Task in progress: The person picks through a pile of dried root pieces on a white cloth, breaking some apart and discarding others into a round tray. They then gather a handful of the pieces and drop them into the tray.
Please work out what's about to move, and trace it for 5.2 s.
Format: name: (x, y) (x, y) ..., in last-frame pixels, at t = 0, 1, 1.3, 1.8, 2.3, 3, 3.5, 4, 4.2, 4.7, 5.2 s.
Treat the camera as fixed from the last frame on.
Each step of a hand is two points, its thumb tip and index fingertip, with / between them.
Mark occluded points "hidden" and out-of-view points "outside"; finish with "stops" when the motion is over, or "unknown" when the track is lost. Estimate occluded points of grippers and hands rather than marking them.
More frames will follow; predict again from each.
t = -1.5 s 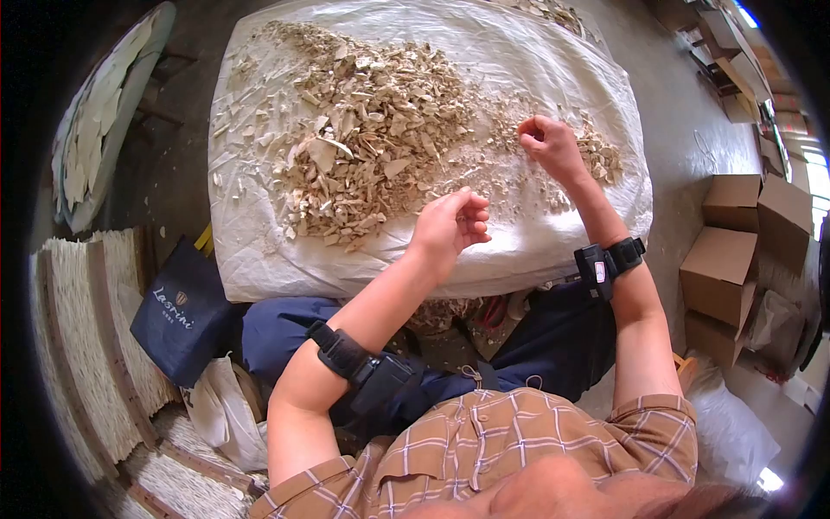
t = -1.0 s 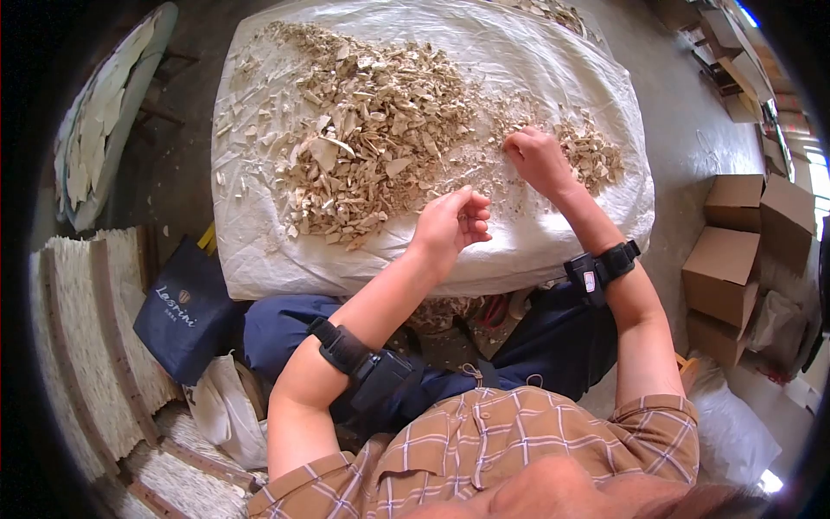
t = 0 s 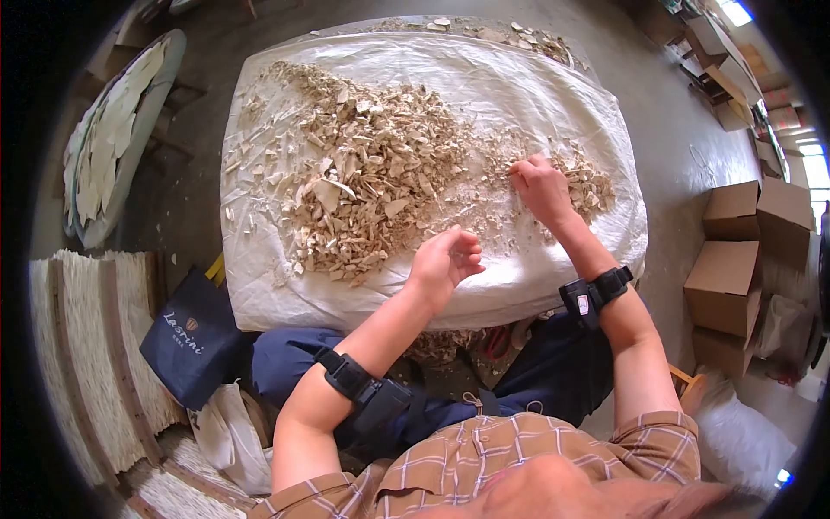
handful of small dried root bits: (458, 257) (464, 271) (464, 270) (454, 276) (437, 256) (409, 223) (420, 221) (433, 226) (442, 232) (462, 241) (446, 233)
left hand: (454, 228)/(471, 239) (463, 241)/(475, 254) (463, 242)/(475, 255) (452, 244)/(465, 260) (423, 228)/(439, 242) (399, 190)/(412, 202) (409, 189)/(426, 201) (425, 193)/(440, 205) (439, 204)/(457, 214) (461, 215)/(484, 224) (442, 204)/(461, 213)
right hand: (517, 173)/(519, 175) (483, 198)/(475, 191) (472, 159)/(473, 128) (466, 201)/(455, 185) (541, 201)/(535, 194) (537, 200)/(541, 200) (568, 193)/(567, 193) (547, 195)/(548, 194) (537, 196)/(535, 192) (502, 227)/(490, 218) (517, 201)/(513, 195)

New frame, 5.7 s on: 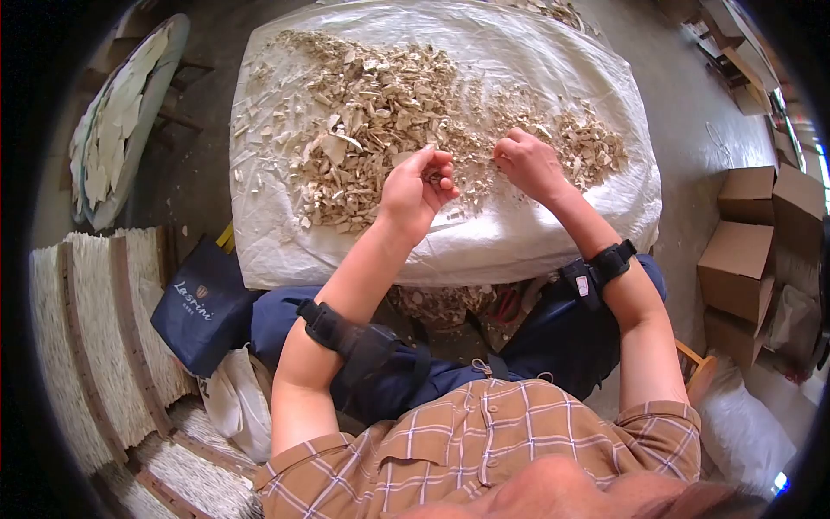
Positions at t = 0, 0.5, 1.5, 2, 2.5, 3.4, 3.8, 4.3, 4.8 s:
handful of small dried root bits: (433, 176) (462, 194) (442, 178) (461, 190) (476, 198) (460, 209) (453, 214) (450, 211) (463, 209)
left hand: (428, 147)/(444, 158) (469, 164)/(476, 172) (445, 148)/(452, 160) (468, 164)/(473, 174) (481, 175)/(494, 187) unknown
right hand: (503, 151)/(503, 154) (483, 172)/(483, 166) (572, 161)/(567, 158) (558, 173)/(559, 171) (504, 173)/(497, 167) (473, 132)/(464, 123) (501, 109)/(493, 106) (507, 106)/(506, 108) (500, 135)/(500, 135)

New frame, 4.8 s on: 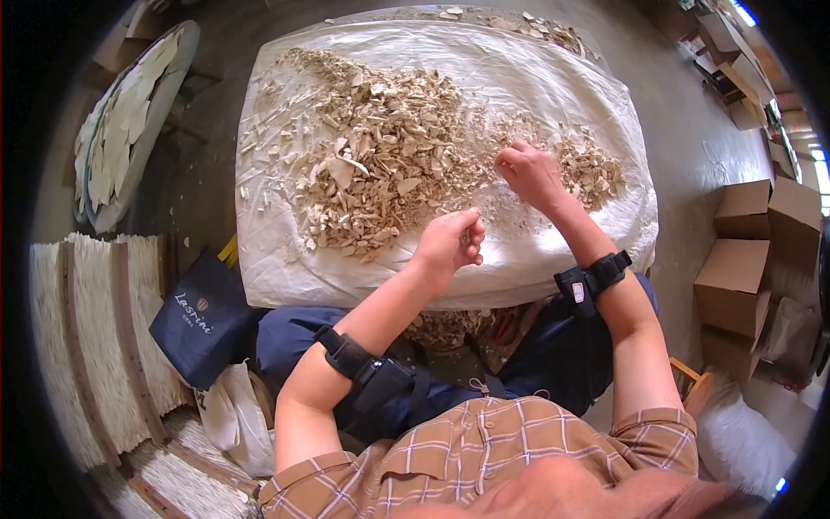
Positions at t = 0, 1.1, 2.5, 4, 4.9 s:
handful of small dried root bits: (467, 237) (465, 234) (471, 226) (445, 258) (452, 245)
left hand: (474, 210)/(477, 229) (474, 204)/(477, 223) (476, 198)/(481, 216) (452, 216)/(453, 242) (458, 208)/(461, 230)
right hand: (503, 164)/(503, 163) (509, 141)/(510, 139) (529, 152)/(529, 154) (590, 330)/(576, 320) (575, 307)/(569, 282)

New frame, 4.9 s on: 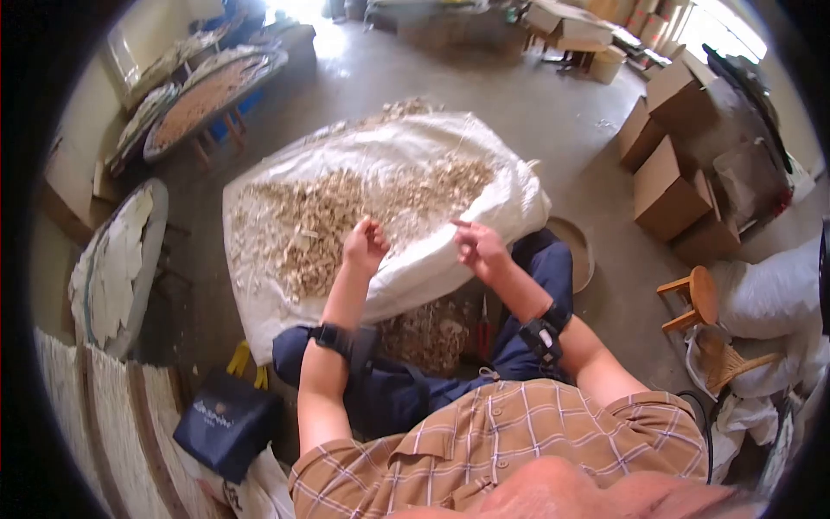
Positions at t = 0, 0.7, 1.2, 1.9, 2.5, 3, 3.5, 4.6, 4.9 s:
handful of small dried root bits: (373, 239) (400, 247) (424, 251) (433, 250) (435, 254) (452, 253) (577, 258) (552, 287) (552, 287)
left hand: (368, 216)/(373, 225) (394, 228)/(405, 233) (405, 233)/(427, 233) (420, 222)/(424, 218) (428, 243)/(426, 239) (428, 236)/(424, 233) (422, 248)/(418, 250) (417, 242)/(413, 244) (435, 247)/(433, 247)
right hand: (462, 230)/(452, 222) (449, 226)/(443, 220) (431, 233)/(423, 230) (447, 227)/(427, 224) (450, 225)/(424, 228) (462, 229)/(449, 228) (584, 246)/(577, 244) (560, 284)/(560, 282) (527, 227)/(520, 222)

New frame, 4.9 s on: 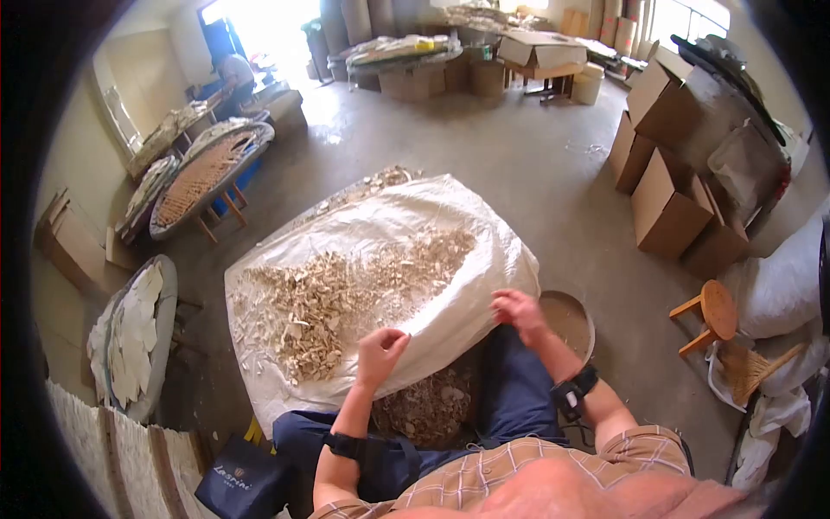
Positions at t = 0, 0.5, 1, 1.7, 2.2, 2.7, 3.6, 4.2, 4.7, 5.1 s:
small pale dried root piece: (407, 336) (430, 359) (412, 330) (357, 340) (380, 343) (405, 337) (377, 330) (380, 328) (380, 330) (389, 327)
left hand: (405, 338)/(404, 337) (427, 365)/(423, 362) (407, 336)/(412, 341) (355, 343)/(361, 342) (382, 348)/(376, 350) (404, 340)/(396, 341) (372, 327)/(376, 328) (375, 330)/(380, 332) stops
right hand: (501, 302)/(495, 296) (433, 357)/(432, 363) (419, 323)/(418, 328) (360, 336)/(358, 337) (386, 341)/(390, 344) (409, 336)/(403, 338) (381, 328)/(378, 327) (383, 327)/(382, 322) (382, 329)/(383, 330) (392, 324)/(387, 328)

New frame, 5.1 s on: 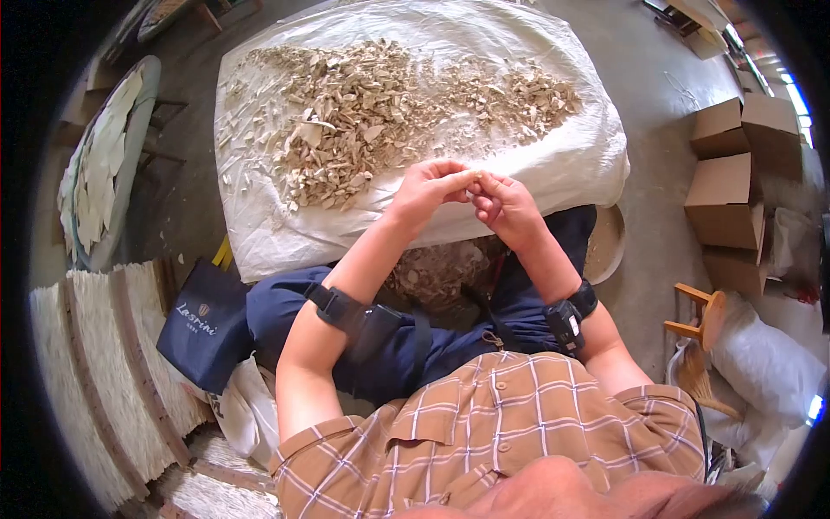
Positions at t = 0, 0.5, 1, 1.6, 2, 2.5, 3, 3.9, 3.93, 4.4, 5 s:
small pale dried root piece: (479, 174) (465, 166) (470, 175) (464, 177) (462, 176) (501, 215) (499, 218) hidden hidden hidden hidden
left hand: (468, 172)/(473, 176) (460, 164)/(462, 169) (464, 175)/(467, 179) (457, 176)/(460, 179) (456, 177)/(458, 181) (498, 219)/(497, 223) (495, 214)/(497, 219) (427, 179)/(421, 141) (423, 174)/(413, 136) (261, 111)/(224, 108) (232, 119)/(197, 128)
right hand: (485, 172)/(473, 174) (497, 172)/(485, 173) (646, 238)/(643, 232) (587, 244)/(577, 240) (508, 261)/(499, 249) (508, 217)/(501, 213) (587, 223)/(583, 217) (647, 241)/(636, 219) (645, 240)/(634, 218) (622, 263)/(606, 232) (570, 208)/(549, 181)

